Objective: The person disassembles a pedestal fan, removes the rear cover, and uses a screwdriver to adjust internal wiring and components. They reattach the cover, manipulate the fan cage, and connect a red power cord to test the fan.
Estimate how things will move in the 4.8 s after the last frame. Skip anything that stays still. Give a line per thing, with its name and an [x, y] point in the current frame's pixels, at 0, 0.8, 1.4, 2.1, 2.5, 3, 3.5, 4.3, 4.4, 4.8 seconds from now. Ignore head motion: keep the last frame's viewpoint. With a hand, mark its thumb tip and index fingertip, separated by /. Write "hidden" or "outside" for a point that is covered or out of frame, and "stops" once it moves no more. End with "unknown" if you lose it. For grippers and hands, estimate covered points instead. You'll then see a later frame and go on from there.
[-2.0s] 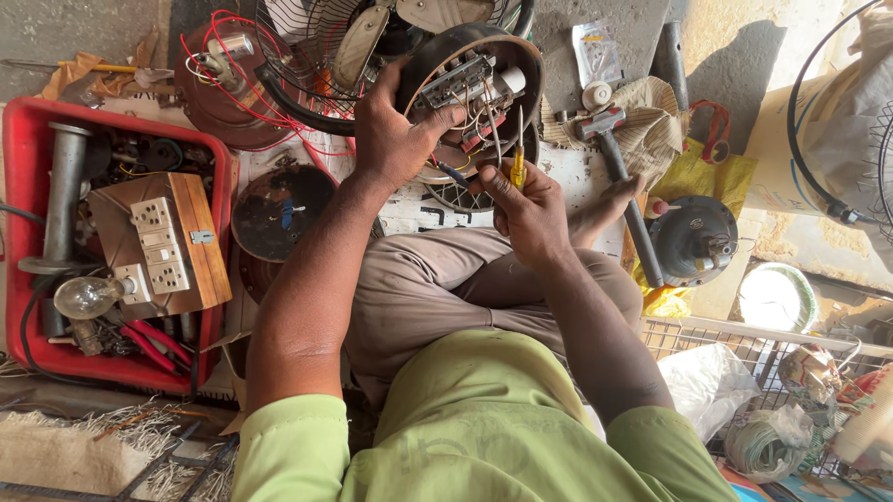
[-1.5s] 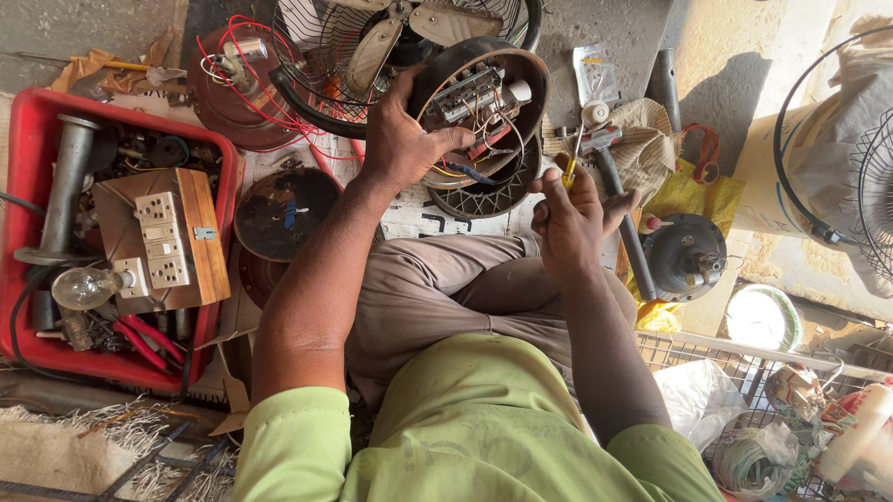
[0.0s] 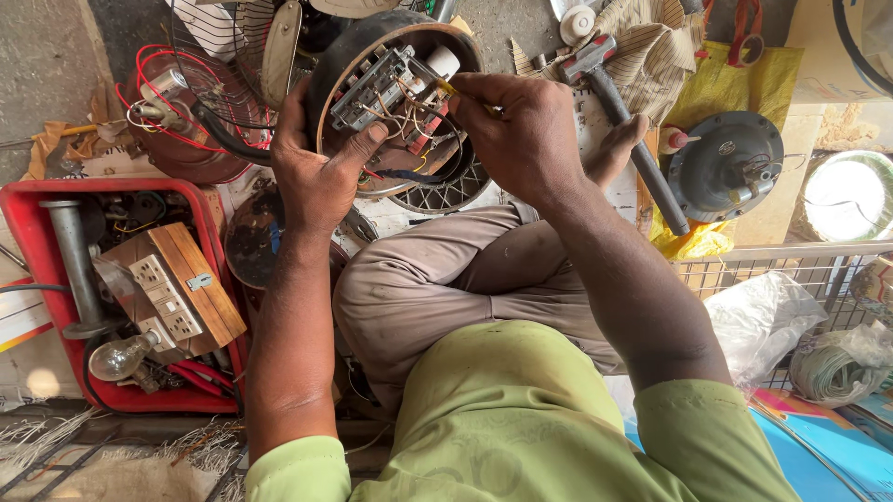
yellow-handled screwdriver: [446, 86] [441, 96] [455, 108] [453, 103] [450, 104] [476, 140] [485, 106] [513, 181] [530, 181] [533, 164]
fan with open round base and wiring: [393, 100] [397, 125] [405, 129] [404, 128] [403, 125] [401, 132] [399, 137] [396, 127] stops
left hand: [381, 127]/[333, 71] [388, 148]/[344, 87] [404, 164]/[338, 102] [392, 145]/[343, 99] [392, 141]/[343, 97] [387, 147]/[341, 108] [344, 181]/[296, 144] [405, 160]/[411, 147] [407, 163]/[406, 146] [457, 214]/[403, 144]
right hand: [458, 103]/[458, 80] [446, 93]/[453, 101] [460, 123]/[467, 93] [458, 120]/[464, 97] [458, 118]/[460, 95] [490, 159]/[488, 138] [443, 119]/[449, 123] [480, 198]/[480, 189] [495, 194]/[498, 186] [490, 175]/[491, 167]

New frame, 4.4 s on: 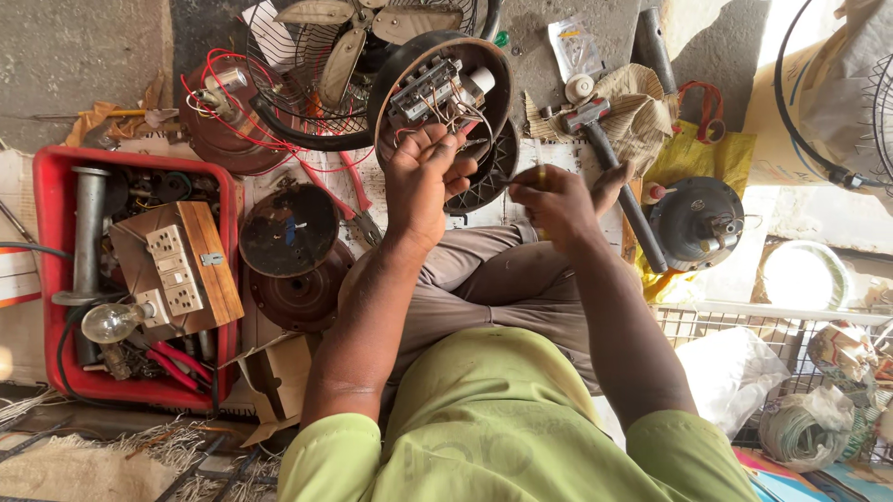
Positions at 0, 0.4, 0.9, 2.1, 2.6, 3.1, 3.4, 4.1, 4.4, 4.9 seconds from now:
yellow-handled screwdriver: [541, 184] [548, 164] [516, 159] [496, 182] [484, 196] [483, 208] [493, 141] [499, 148] [503, 148] [504, 140]
left hand: [450, 137]/[448, 129] [482, 192]/[445, 129] [381, 127]/[376, 116] [375, 130]/[374, 125] [452, 164]/[445, 139] [444, 162]/[447, 149] [442, 173]/[455, 159] [438, 172]/[443, 156] [435, 179]/[445, 166] [461, 212]/[465, 196]
right hand: [511, 191]/[513, 187] [512, 168]/[511, 165] [484, 164]/[481, 161] [473, 161]/[470, 171] [448, 206]/[443, 180] [450, 215]/[440, 197] [450, 140]/[457, 147] [464, 152]/[465, 156] [469, 160]/[474, 155] [478, 147]/[475, 140]

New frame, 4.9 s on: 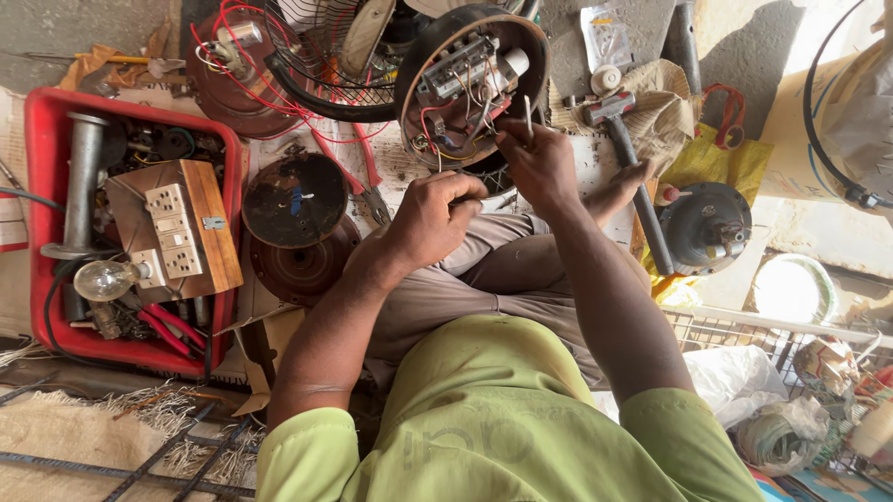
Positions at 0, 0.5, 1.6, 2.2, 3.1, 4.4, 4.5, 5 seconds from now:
yellow-handled screwdriver: [529, 128] [546, 148] [520, 161] [511, 180] [529, 176] [496, 199] [494, 200] hidden
fan with open round base and wiring: [472, 84] [469, 84] [467, 82] [471, 82] [469, 81] [459, 79] [442, 80] [468, 88]
left hand: [478, 202]/[484, 186] [484, 149]/[490, 152] [485, 164]/[489, 162] [476, 136]/[473, 160] [460, 150]/[456, 178] [456, 164]/[456, 162] [462, 162]/[458, 162] [484, 147]/[490, 157]
right hand: [500, 134]/[497, 126] [504, 146]/[506, 149] [494, 143]/[490, 155] [508, 136]/[507, 146] [506, 145]/[493, 142] [486, 143]/[473, 128] [483, 150]/[469, 136] [492, 146]/[483, 132]

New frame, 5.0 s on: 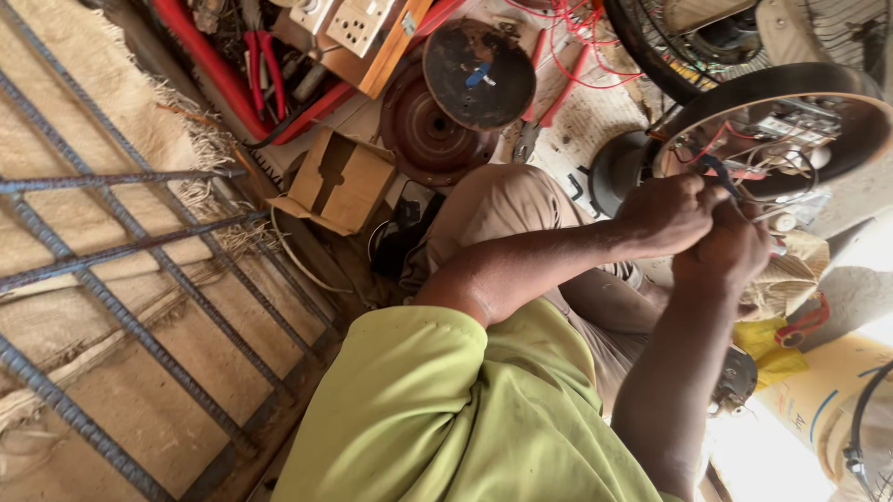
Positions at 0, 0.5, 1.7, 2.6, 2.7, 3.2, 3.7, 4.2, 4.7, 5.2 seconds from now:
yellow-handled screwdriver: hidden hidden [718, 258] [709, 261] [706, 259] [694, 252] [746, 214] [735, 290] [700, 229] [690, 245]
fan with open round base and wiring: [767, 137] [781, 128] [882, 141] outside outside outside outside outside outside outside
left hand: [721, 194]/[701, 203] [706, 177]/[691, 196] [722, 195]/[725, 205] [725, 196]/[720, 217] [727, 203]/[715, 222] [724, 207]/[711, 219] [736, 236]/[721, 237] [684, 214]/[681, 215] [650, 281]/[653, 251] [637, 296]/[641, 269]
right hand: [723, 199]/[728, 180] [705, 188]/[711, 183] [753, 209]/[745, 184] [742, 220]/[747, 220] [738, 217]/[741, 220] [747, 196]/[734, 192] [729, 200]/[719, 205] [762, 238]/[747, 250] [697, 192]/[747, 161] [711, 186]/[690, 189]

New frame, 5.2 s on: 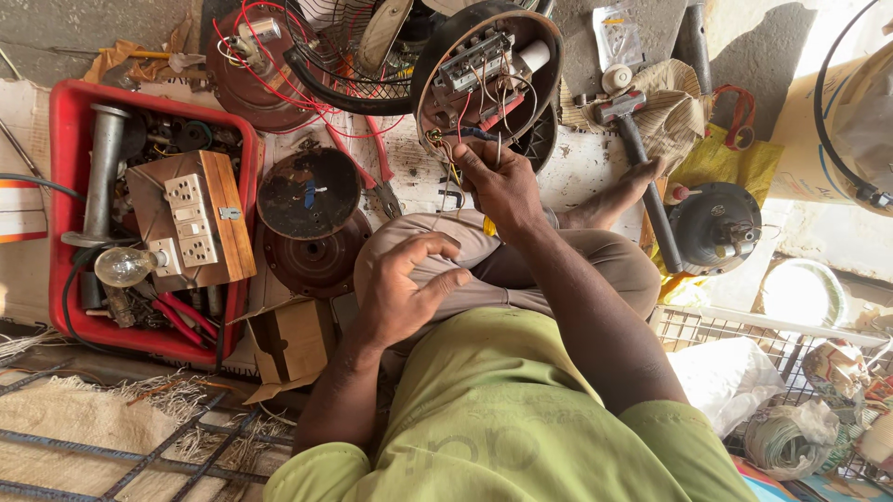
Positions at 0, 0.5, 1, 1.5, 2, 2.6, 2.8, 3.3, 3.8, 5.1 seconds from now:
yellow-handled screwdriver: [493, 195] [497, 134] [488, 163] [576, 211] [603, 229] [605, 231] [614, 233] [611, 233] [606, 239] [601, 239]
black round cover plate with blue tape: [307, 192] [307, 192] [307, 192] [307, 192] [307, 192] [307, 192] [306, 190] [370, 154] [386, 170] [386, 170]
small open cardboard box: [287, 343] [287, 343] [287, 343] [287, 343] [244, 354] [171, 427] stops
wooden socket board with light bulb: [190, 220] [190, 220] [190, 220] [190, 220] [190, 220] [190, 220] [190, 220] [190, 220] [176, 255] [210, 253]
left hand: [466, 276]/[453, 255] [474, 300]/[463, 276] [458, 280]/[448, 261] [256, 309]/[226, 310] [275, 358]/[264, 353] [299, 268]/[283, 290] [309, 221]/[300, 227] [362, 190]/[361, 195] [193, 274]/[219, 271] [239, 295]/[249, 290]
right hand: [460, 150]/[455, 161] [457, 103]/[466, 108] [465, 98]/[464, 98] [599, 154]/[600, 158] [622, 180]/[611, 184] [615, 183]/[611, 187] [624, 184]/[621, 187] [614, 186]/[613, 189] [609, 193]/[610, 195] [587, 194]/[595, 187]

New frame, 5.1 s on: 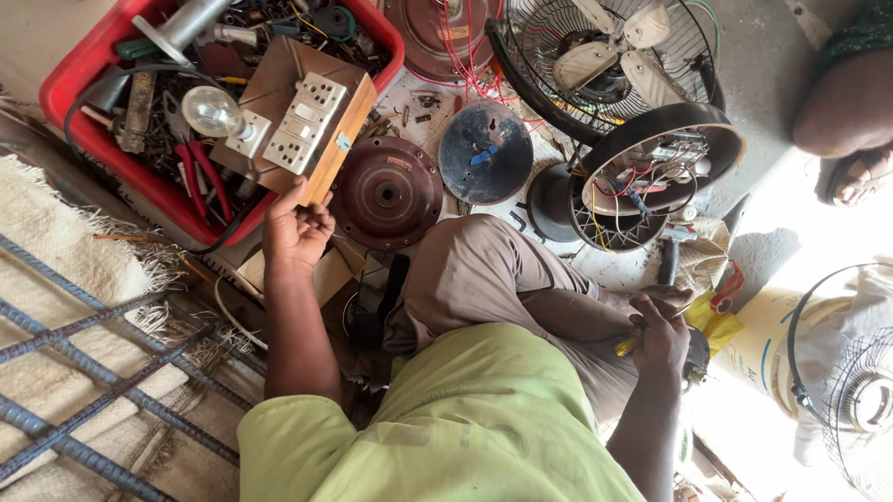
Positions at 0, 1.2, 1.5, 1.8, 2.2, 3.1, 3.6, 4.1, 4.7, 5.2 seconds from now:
yellow-handled screwdriver: [631, 344] [593, 299] [581, 281] [577, 277] [583, 267] stops
red power cord with orange plug: [472, 63] [470, 57] [465, 49] [413, 38] [459, 133] [631, 354] outside [483, 232] [676, 410] [587, 382]
wooden socket board with light bulb: [300, 123] [318, 103] stops
left hand: [298, 180]/[304, 180] [513, 108]/[508, 116] [449, 87]/[449, 81] [346, 31]/[368, 30] [374, 298]/[397, 300] [445, 207]/[437, 189] [318, 165]/[311, 153] [247, 129]/[241, 115] [619, 430]/[633, 427] [378, 357]/[414, 324]
right hand: [643, 301]/[650, 299] [605, 275]/[598, 273] [598, 264]/[594, 255] [600, 271]/[597, 263] [588, 309]/[549, 301] outside outside unknown

